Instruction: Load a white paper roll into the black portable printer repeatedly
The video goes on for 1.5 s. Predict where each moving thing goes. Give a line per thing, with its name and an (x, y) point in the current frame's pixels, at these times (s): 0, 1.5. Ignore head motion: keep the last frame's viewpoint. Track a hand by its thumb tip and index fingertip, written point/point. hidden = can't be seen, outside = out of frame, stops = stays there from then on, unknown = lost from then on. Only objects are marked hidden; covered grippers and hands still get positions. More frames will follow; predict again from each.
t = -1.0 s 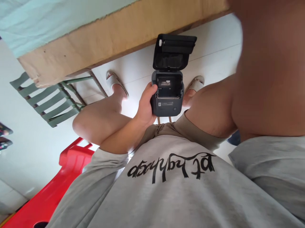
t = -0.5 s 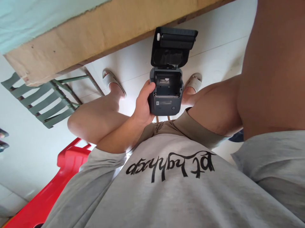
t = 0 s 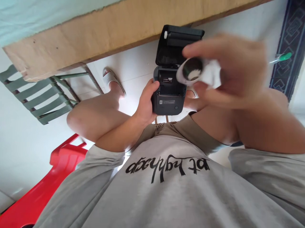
black portable printer: (171, 85) (159, 80)
thin white paper roll with wide core: (198, 72) (160, 99)
left hand: (160, 77)/(164, 83) (152, 76)/(151, 65)
right hand: (184, 86)/(175, 58) (162, 88)/(164, 50)

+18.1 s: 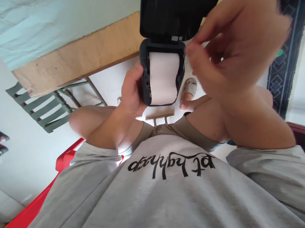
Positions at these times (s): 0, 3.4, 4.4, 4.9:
black portable printer: (163, 63) (157, 65) (157, 65) (144, 64)
thick white paper roll with narrow core: hidden (175, 51) (160, 81) (149, 93)
left hand: (140, 62)/(154, 64) (158, 73)/(156, 67) (156, 86)/(150, 70) unknown
right hand: (183, 42)/(177, 44) (176, 69)/(161, 40) unknown

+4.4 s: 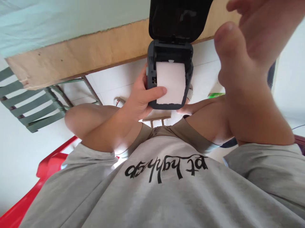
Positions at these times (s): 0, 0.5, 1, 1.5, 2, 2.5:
black portable printer: (170, 67) (160, 63) (159, 63) (167, 64) (170, 68) (172, 62)
thick white paper roll with narrow core: (171, 81) (162, 91) (162, 87) (165, 88) (168, 92) (172, 72)

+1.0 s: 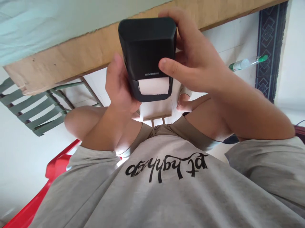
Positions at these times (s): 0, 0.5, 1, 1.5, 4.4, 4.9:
black portable printer: (149, 60) (157, 61) (159, 65) (163, 59) hidden (154, 55)
thin white paper roll with wide core: hidden hidden hidden hidden (207, 3) (191, 65)
thick white paper roll with narrow core: (154, 85) (158, 86) (159, 89) (164, 68) hidden hidden
left hand: (117, 40)/(151, 49) (116, 47)/(153, 48) unknown
right hand: (158, 67)/(154, 18) (162, 71)/(155, 26) (158, 86)/(147, 34) (166, 42)/(157, 38) outside/(211, 6) (188, 66)/(191, 43)

